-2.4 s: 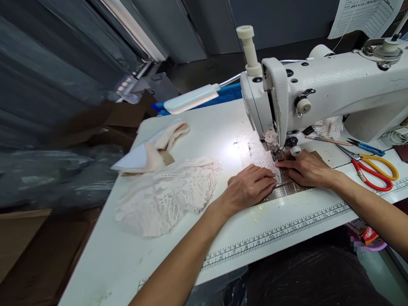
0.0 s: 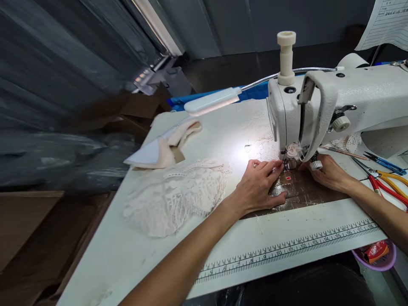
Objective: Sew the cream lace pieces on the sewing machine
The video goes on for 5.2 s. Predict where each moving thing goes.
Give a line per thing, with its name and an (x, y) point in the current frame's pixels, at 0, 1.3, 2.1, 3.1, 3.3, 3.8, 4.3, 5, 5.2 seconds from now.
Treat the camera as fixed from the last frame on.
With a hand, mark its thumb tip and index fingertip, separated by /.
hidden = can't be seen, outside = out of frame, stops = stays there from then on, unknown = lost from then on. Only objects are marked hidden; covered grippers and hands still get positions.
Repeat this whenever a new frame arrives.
cream lace piece: hidden (174, 205) (289, 294) (289, 199) (289, 200) (282, 211) (279, 199) (276, 193) (276, 193)
left hand: (285, 191)/(285, 168) (169, 180)/(171, 174) (275, 283)/outside (269, 147)/(271, 142) (266, 160)/(272, 152) (273, 172)/(282, 186) (274, 191)/(269, 173) (272, 183)/(263, 169) (273, 187)/(265, 171)

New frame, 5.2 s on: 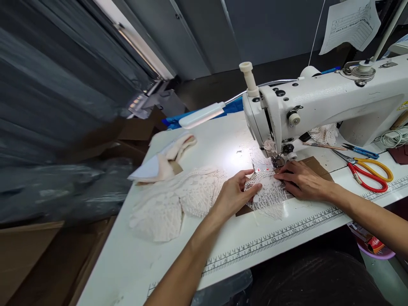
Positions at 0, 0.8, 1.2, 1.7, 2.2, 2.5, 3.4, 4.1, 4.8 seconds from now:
cream lace piece: (266, 189) (266, 189) (266, 190) (265, 190) (261, 189) stops
left hand: (263, 183)/(255, 171) (261, 184)/(252, 170) (265, 183)/(254, 173) (257, 182)/(252, 171) (269, 213)/(271, 212) (266, 211)/(269, 215) (266, 215)/(271, 217) (267, 211)/(272, 210) (267, 212)/(272, 211)
right hand: (284, 183)/(272, 178) (286, 183)/(274, 180) (284, 180)/(272, 176) (286, 184)/(273, 182) (281, 176)/(268, 173) (277, 177)/(265, 172) (279, 183)/(266, 180) (280, 185)/(269, 183) (286, 179)/(268, 177)

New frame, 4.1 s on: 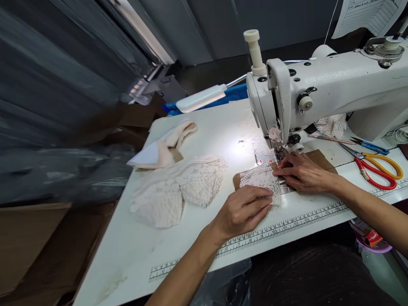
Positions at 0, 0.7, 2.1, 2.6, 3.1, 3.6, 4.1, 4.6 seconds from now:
cream lace piece: (261, 181) (262, 181) (262, 181) (262, 184) (262, 184) (264, 183) (268, 183) (270, 173)
left hand: (269, 203)/(275, 202) (269, 205)/(274, 204) (278, 201)/(273, 179) (273, 191)/(267, 177) (273, 193)/(270, 176) (275, 196)/(273, 176) (274, 188)/(273, 172) (274, 170)/(276, 160)
right hand: (283, 177)/(271, 175) (289, 172)/(271, 169) (288, 185)/(273, 186) (286, 185)/(273, 186) (287, 186)/(273, 188) (284, 188)/(272, 186) (286, 187)/(272, 187) (288, 176)/(274, 175)

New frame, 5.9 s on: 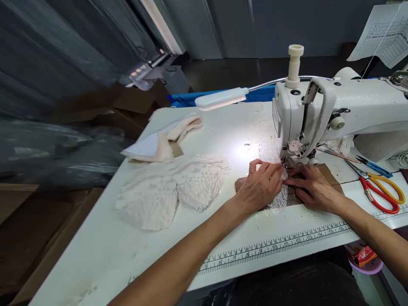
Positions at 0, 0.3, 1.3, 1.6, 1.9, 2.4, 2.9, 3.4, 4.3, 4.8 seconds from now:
cream lace piece: (274, 183) (273, 180) (273, 174) (273, 173) (275, 173) (272, 175) (275, 172) (278, 171) (277, 172) (273, 166)
left hand: (280, 177)/(284, 170) (281, 181)/(285, 175) (273, 154)/(274, 154) (271, 152)/(270, 153) (283, 192)/(285, 185) (282, 186)/(284, 187) (280, 181)/(283, 181) (284, 186)/(286, 187) (283, 193)/(287, 193) (281, 195)/(286, 190)
right hand: (295, 187)/(280, 183) (295, 188)/(279, 183) (295, 183)/(282, 175) (301, 184)/(287, 173) (301, 185)/(290, 176) (286, 186)/(287, 188) (294, 193)/(280, 188) (295, 197)/(283, 194) (295, 184)/(283, 180) (294, 183)/(283, 179)

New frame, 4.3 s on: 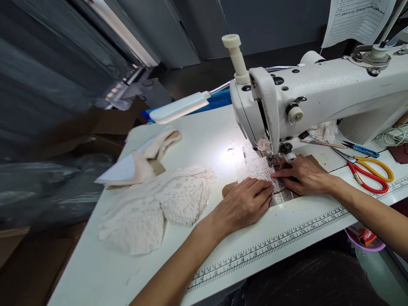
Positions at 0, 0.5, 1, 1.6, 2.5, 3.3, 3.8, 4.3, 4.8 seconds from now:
cream lace piece: (259, 173) (257, 167) (256, 165) (253, 162) (250, 155) (258, 151) (252, 155) stops
cream lace piece: hidden hidden hidden hidden hidden hidden (152, 215) (144, 217) (270, 216)
left hand: (270, 193)/(275, 191) (269, 195)/(274, 189) (270, 189)/(274, 179) (269, 187)/(271, 172) (271, 186)/(269, 163) (276, 185)/(267, 152) (185, 192)/(178, 194) (150, 203)/(166, 212) (269, 200)/(255, 178)
right hand: (283, 180)/(271, 179) (283, 179)/(271, 177) (281, 178)/(269, 175) (282, 177)/(270, 172) (280, 169)/(277, 164) (283, 173)/(278, 162) unknown

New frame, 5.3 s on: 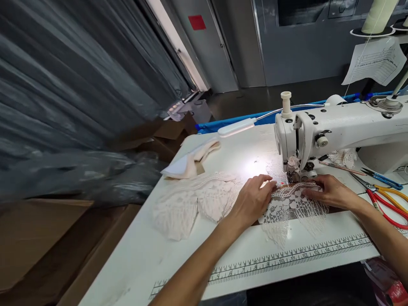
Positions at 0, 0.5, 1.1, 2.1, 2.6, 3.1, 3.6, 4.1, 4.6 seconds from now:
cream lace piece: (292, 208) (298, 203) (278, 204) (277, 205) (276, 204) (275, 206) (276, 205) (279, 205) (281, 197)
left hand: (269, 189)/(276, 184) (286, 211)/(289, 197) (282, 200)/(276, 183) (273, 200)/(265, 184) (276, 200)/(266, 184) (273, 201)/(264, 184) (266, 188)/(266, 180) (286, 202)/(289, 191) (286, 192)/(289, 182)
right hand: (301, 188)/(301, 189) (308, 181)/(308, 182) (283, 189)/(281, 187) (300, 190)/(290, 186) (299, 201)/(288, 199) (300, 209)/(286, 207) (300, 210)/(286, 207) (300, 210)/(286, 206) (298, 201)/(286, 196)

